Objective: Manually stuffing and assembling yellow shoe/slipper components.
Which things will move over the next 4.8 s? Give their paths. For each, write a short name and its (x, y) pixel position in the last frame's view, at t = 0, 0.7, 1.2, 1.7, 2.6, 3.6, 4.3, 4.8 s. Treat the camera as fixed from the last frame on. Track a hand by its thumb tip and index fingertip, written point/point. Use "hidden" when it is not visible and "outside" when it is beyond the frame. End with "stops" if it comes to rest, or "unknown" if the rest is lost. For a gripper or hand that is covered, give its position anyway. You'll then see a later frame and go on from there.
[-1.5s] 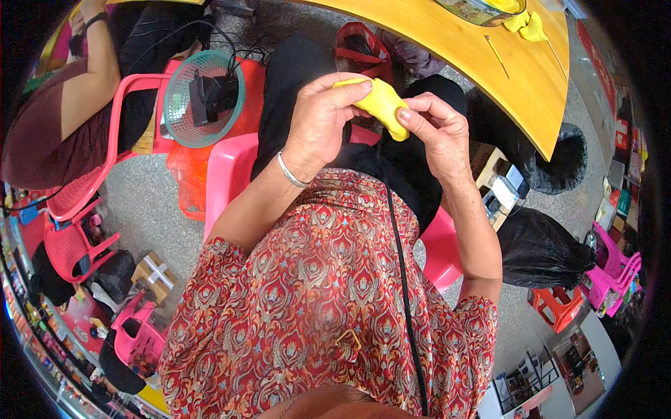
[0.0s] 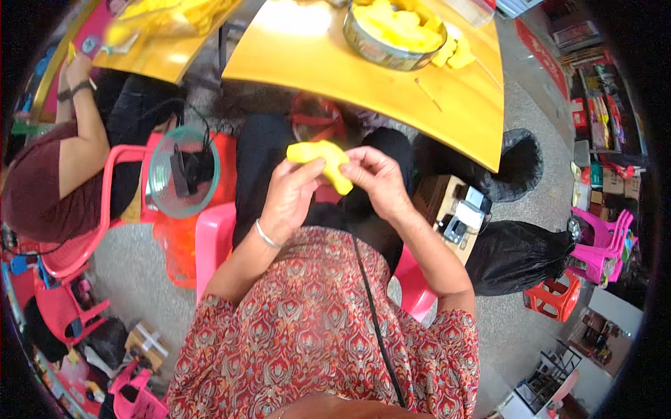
stuffed yellow fabric piece: (326, 160) (480, 94) (472, 59) (477, 54) stops
empty yellow fabric shell: hidden hidden hidden hidden (342, 107) (296, 126) (287, 122) (282, 124)
left hand: (319, 161)/(323, 147) (288, 141)/(274, 120) (286, 145)/(278, 129) (289, 144)/(284, 133) (325, 114)/(329, 95) (290, 120)/(299, 108) (273, 111)/(278, 103) (269, 115)/(275, 106)
right hand: (342, 170)/(341, 159) (475, 113)/(473, 109) (473, 56)/(483, 56) (398, 45)/(401, 35) (349, 122)/(335, 138) (326, 132)/(321, 128) (312, 117)/(311, 117) outside

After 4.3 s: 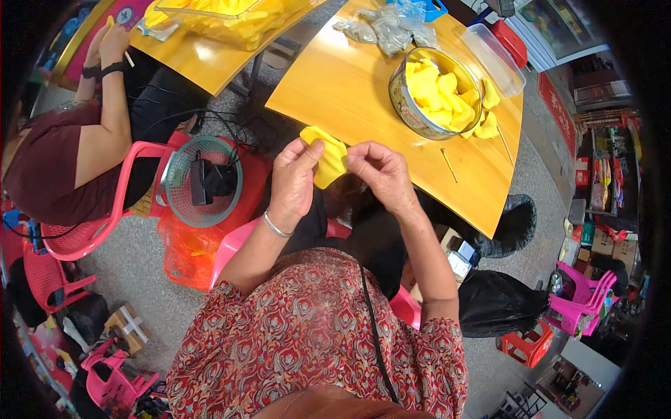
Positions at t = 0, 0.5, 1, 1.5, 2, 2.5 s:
small clear plastic filling packet: (356, 30) (350, 26) (352, 39) (359, 127) (360, 164) (360, 173)
left hand: (318, 143)/(322, 137) (313, 145)/(318, 139) (317, 144)/(319, 135) (339, 149)/(342, 144) (338, 162)/(341, 158) (304, 137)/(324, 141)
right hand: (349, 155)/(347, 155) (349, 31)/(359, 23) (356, 42)/(354, 34) (364, 143)/(366, 118) (363, 176)/(375, 130) (363, 174)/(356, 157)

